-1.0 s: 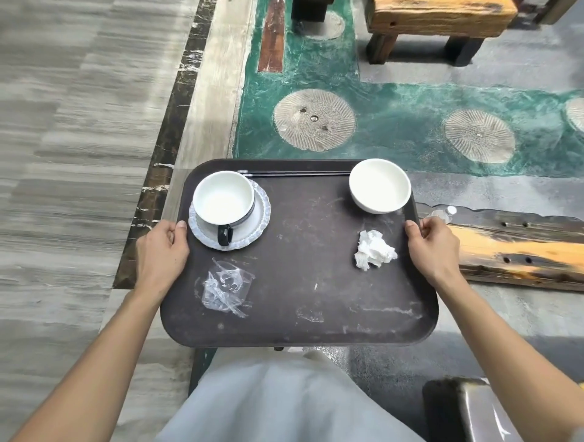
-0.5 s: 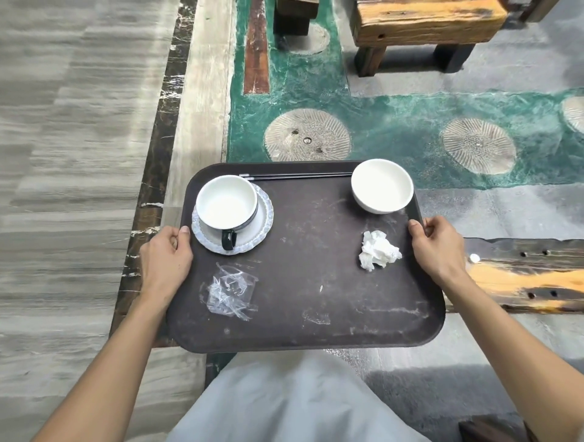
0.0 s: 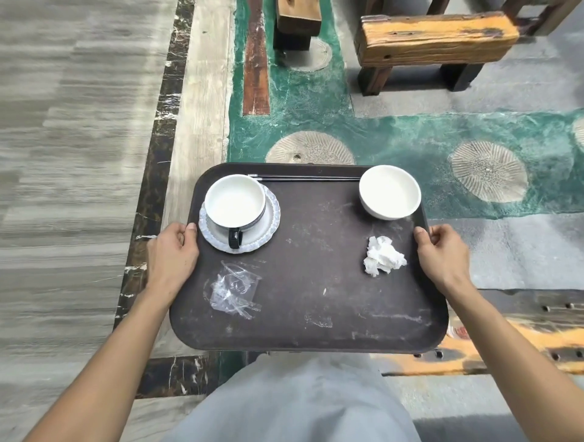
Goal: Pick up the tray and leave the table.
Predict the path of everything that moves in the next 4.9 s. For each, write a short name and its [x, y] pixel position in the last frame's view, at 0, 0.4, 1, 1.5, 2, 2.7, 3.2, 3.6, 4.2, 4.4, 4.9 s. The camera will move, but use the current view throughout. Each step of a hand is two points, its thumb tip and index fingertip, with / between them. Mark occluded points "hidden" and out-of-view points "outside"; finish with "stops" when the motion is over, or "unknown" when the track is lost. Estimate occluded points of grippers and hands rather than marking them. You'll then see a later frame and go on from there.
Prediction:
dark brown serving tray with dishes: [308, 258] [336, 177] [313, 89] [294, 36] outside outside outside outside outside outside outside
left hand: [189, 225]/[187, 246] [232, 158]/[231, 174] [230, 62]/[229, 78] [221, 10]/[218, 23] outside outside outside outside outside outside outside
right hand: [419, 228]/[424, 240] [428, 147]/[433, 157] [396, 74]/[400, 85] [370, 26]/[372, 36] outside outside outside outside outside outside outside

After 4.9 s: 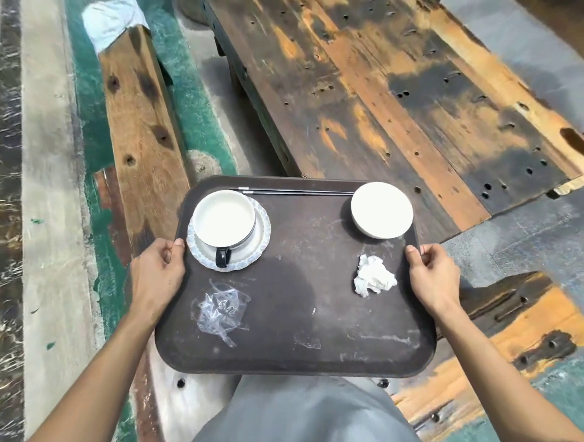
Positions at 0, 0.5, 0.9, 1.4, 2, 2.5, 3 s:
dark brown serving tray with dishes: [297, 275] [341, 179] [363, 149] [365, 158] [366, 168] stops
left hand: [178, 242]/[179, 258] [250, 134]/[248, 148] [304, 90]/[297, 101] [332, 106]/[325, 109] [339, 118]/[331, 122] [344, 119]/[334, 120] [323, 127]/[315, 127]
right hand: [412, 248]/[416, 261] [444, 180]/[445, 194] [455, 182]/[452, 194] [425, 207]/[419, 217] [418, 218]/[412, 227] [419, 218]/[413, 227] [400, 226]/[401, 235]

